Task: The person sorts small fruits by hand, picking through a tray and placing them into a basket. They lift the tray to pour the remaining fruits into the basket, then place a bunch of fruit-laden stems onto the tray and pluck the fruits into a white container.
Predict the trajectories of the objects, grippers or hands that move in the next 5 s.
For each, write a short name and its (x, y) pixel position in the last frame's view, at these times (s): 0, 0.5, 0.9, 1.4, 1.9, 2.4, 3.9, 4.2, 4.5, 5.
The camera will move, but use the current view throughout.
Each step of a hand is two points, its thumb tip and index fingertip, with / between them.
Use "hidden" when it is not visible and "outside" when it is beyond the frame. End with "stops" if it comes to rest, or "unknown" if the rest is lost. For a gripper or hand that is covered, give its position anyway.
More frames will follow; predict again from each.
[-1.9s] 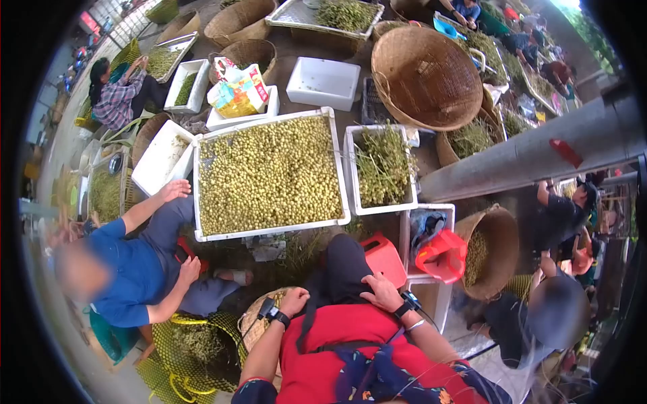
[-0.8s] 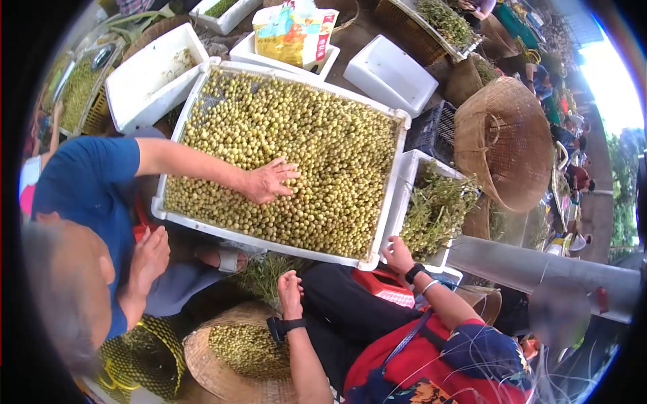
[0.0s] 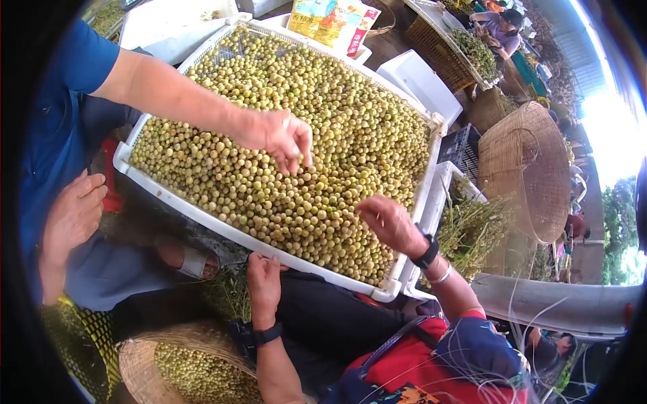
left hand: (273, 255)/(271, 259) (287, 324)/(283, 311) outside (391, 293)/(391, 283) (342, 233)/(345, 230) (356, 203)/(358, 198) (336, 214)/(340, 212) (346, 206)/(337, 199) (345, 207)/(342, 205) (276, 197)/(274, 194)
right hand: (365, 213)/(361, 209) (505, 174)/(484, 156) unknown

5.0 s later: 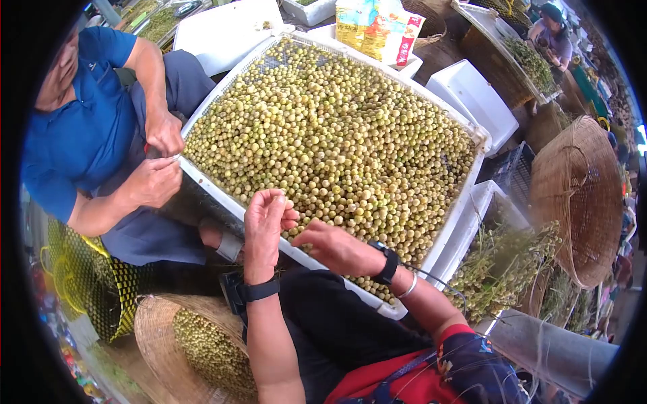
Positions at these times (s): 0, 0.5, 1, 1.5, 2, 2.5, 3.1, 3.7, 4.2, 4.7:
left hand: (281, 196)/(283, 194) (290, 204)/(295, 204) (293, 206)/(298, 204) (310, 211)/(312, 211) (305, 203)/(305, 198) (314, 191)/(318, 190) (307, 199)/(311, 195) (327, 204)/(331, 201) (319, 188)/(325, 183) (287, 199)/(294, 195)
right hand: (306, 251)/(300, 243) (305, 196)/(306, 197) (338, 230)/(340, 229) (331, 184)/(343, 183) (335, 177)/(335, 177) (326, 198)/(328, 196) (386, 131)/(387, 125) (341, 143)/(359, 122) (382, 190)/(371, 190) (322, 151)/(315, 152)

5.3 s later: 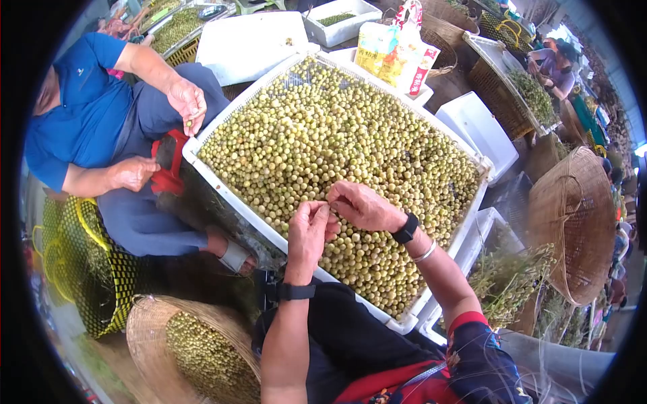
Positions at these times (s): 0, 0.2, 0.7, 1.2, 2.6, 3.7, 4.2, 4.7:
left hand: (326, 204)/(329, 208) (322, 210)/(327, 217) (338, 221)/(341, 217) (338, 218)/(340, 217) (314, 209)/(321, 207) (348, 207)/(352, 201) (355, 211)/(352, 207) (338, 208)/(343, 208)
right hand: (336, 205)/(337, 205) (336, 215)/(337, 213) (451, 153)/(457, 145) (392, 148)/(396, 144) (395, 153)/(389, 151) (363, 203)/(360, 199) (358, 210)/(359, 207) (342, 198)/(338, 193)

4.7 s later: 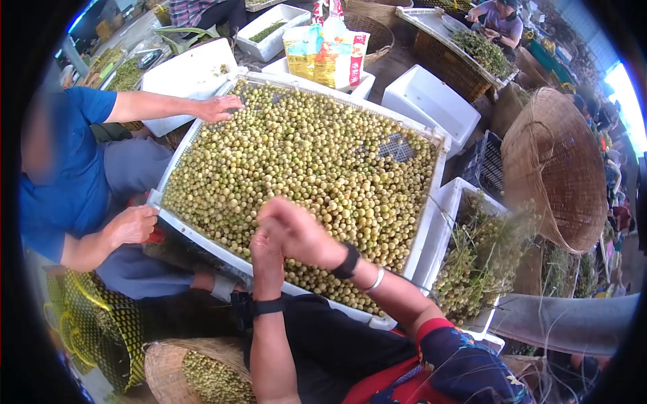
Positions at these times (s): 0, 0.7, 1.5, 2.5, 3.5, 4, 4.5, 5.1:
left hand: (280, 226)/(287, 224) (293, 230)/(296, 229) (296, 226)/(298, 225) (290, 230)/(296, 228) (290, 231)/(295, 229) (293, 223)/(299, 221) (274, 222)/(276, 222) (266, 220)/(277, 226)
right hand: (265, 220)/(262, 216) (351, 137)/(356, 137) (300, 225)/(304, 232) (320, 125)/(321, 117) (337, 135)/(337, 134) (339, 144)/(331, 143) (285, 233)/(280, 222) (331, 181)/(321, 174)

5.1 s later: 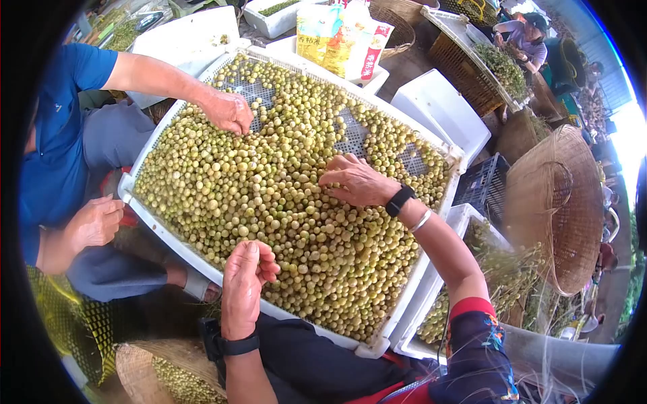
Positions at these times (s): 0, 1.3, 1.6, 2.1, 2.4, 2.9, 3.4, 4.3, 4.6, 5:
left hand: (252, 244)/(266, 252) (258, 249)/(273, 254) (262, 250)/(276, 256) (262, 251)/(276, 256) (263, 251)/(276, 257) (265, 245)/(284, 249) (278, 256)/(288, 250) (280, 261)/(290, 259) (287, 264)/(298, 264) (302, 270)/(311, 273)
right hand: (333, 193)/(322, 183) (367, 159)/(354, 156) (334, 166)/(331, 167) (321, 161)/(316, 160) (323, 170)/(321, 169) (294, 254)/(292, 248) (337, 180)/(333, 175) (337, 178)/(342, 185) (339, 174)/(347, 187) (344, 162)/(353, 176)

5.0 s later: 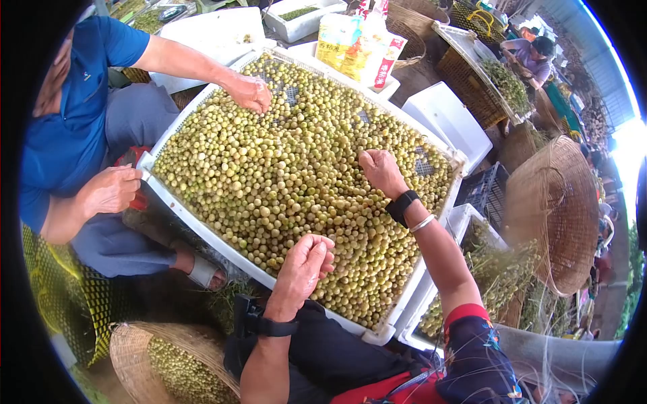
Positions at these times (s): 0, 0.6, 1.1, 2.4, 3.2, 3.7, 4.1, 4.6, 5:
small yellow-green fruit: hidden hidden hidden hidden hidden hidden (341, 162) (321, 220) (319, 233)
left hand: (324, 244)/(332, 248) (338, 253)/(344, 262) (297, 231)/(309, 235) (300, 231)/(313, 240) (302, 232)/(313, 239) (327, 246)/(334, 254) (299, 231)/(315, 233) (288, 226)/(306, 226) (293, 225)/(310, 224)
right hand: (363, 155)/(369, 168) (305, 150)/(300, 134) (298, 155)/(309, 148) (355, 160)/(353, 159) (354, 149)/(352, 147) (354, 156)/(342, 153) (345, 163)/(337, 156) (332, 218)/(318, 213) (325, 235)/(307, 223)

